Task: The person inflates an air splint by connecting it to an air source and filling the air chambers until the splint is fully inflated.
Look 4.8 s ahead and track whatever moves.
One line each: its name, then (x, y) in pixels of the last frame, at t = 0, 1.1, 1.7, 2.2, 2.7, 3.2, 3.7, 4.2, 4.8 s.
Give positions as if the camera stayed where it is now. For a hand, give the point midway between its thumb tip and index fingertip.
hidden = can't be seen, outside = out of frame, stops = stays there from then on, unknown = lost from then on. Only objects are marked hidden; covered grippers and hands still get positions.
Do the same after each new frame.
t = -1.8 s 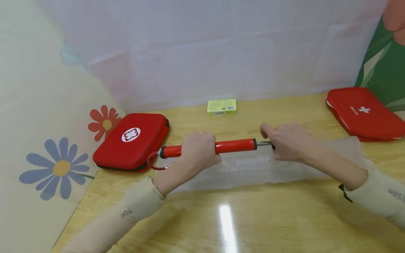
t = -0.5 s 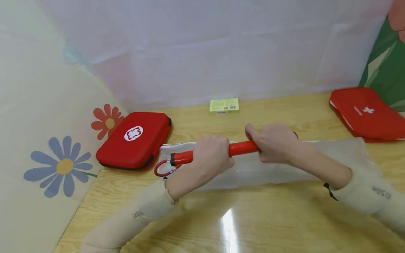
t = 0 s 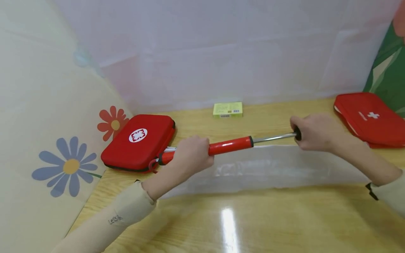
red hand air pump with black handle: (222, 147) (231, 148) (235, 147) (225, 147) (237, 150) (225, 150) (234, 149) (223, 140) (237, 148)
left hand: (195, 155) (202, 154) (211, 154) (197, 153) (213, 155) (198, 155) (211, 154) (194, 147) (211, 152)
right hand: (280, 136) (284, 140) (248, 145) (276, 138) (249, 146) (273, 140) (243, 146) (275, 133) (250, 146)

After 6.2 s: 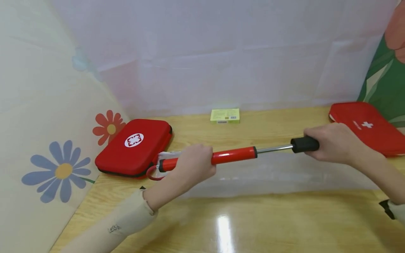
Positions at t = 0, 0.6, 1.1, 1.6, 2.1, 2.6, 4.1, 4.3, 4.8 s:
red hand air pump with black handle: (225, 157) (224, 161) (235, 161) (217, 154) (236, 162) (221, 156) (220, 159) (222, 158) (228, 158)
left hand: (198, 163) (199, 165) (212, 164) (190, 160) (213, 164) (194, 161) (193, 163) (196, 162) (204, 162)
right hand: (289, 149) (284, 153) (256, 157) (291, 147) (262, 155) (293, 148) (284, 150) (277, 150) (258, 153)

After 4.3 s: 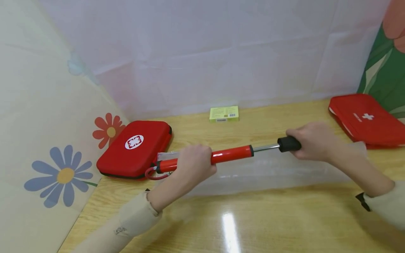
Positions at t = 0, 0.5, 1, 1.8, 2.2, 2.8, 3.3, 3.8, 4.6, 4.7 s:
red hand air pump with black handle: (222, 155) (228, 155) (233, 158) (221, 156) (222, 158) (233, 161) (232, 162) (217, 154) (230, 157) (230, 158)
left hand: (197, 161) (205, 160) (207, 163) (195, 162) (196, 164) (208, 166) (208, 166) (191, 162) (206, 162) (207, 162)
right hand: (277, 145) (259, 149) (260, 152) (292, 145) (286, 149) (264, 157) (255, 157) (285, 145) (264, 149) (261, 149)

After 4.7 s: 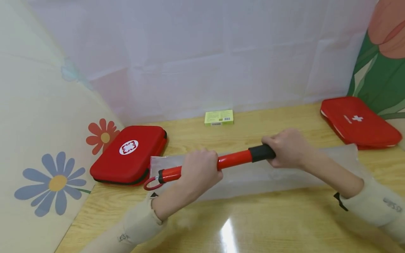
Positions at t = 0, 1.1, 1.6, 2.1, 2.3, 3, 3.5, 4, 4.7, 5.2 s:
red hand air pump with black handle: (225, 161) (223, 160) (227, 161) (216, 158) (219, 160) (233, 161) (218, 158) (225, 161) (212, 153) (226, 159)
left hand: (202, 166) (198, 165) (202, 165) (190, 164) (194, 165) (204, 165) (191, 163) (200, 167) (184, 161) (199, 165)
right hand: (255, 151) (263, 150) (259, 154) (288, 145) (277, 146) (269, 153) (283, 146) (258, 153) (286, 142) (267, 152)

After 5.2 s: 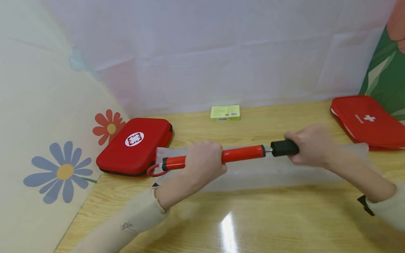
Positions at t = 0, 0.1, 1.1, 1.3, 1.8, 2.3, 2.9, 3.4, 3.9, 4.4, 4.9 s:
red hand air pump with black handle: (232, 155) (234, 156) (226, 156) (230, 155) (221, 152) (222, 152) (229, 154) (220, 153) (228, 154) (217, 151) (226, 155)
left hand: (205, 159) (207, 160) (200, 160) (205, 161) (194, 157) (197, 156) (201, 158) (194, 159) (204, 159) (188, 158) (200, 160)
right hand: (275, 149) (273, 150) (278, 147) (270, 148) (279, 143) (278, 143) (266, 146) (282, 142) (257, 148) unknown

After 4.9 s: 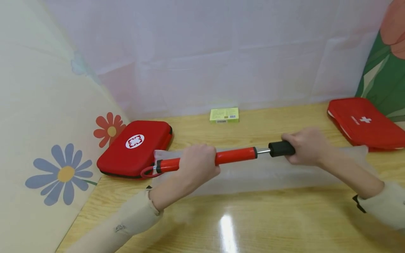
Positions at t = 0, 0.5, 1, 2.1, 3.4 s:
red hand air pump with black handle: (225, 157) (227, 155) (217, 154) (212, 151) (216, 152)
left hand: (200, 161) (203, 160) (190, 159) (181, 157) (186, 158)
right hand: (271, 148) (257, 150) (289, 144) unknown

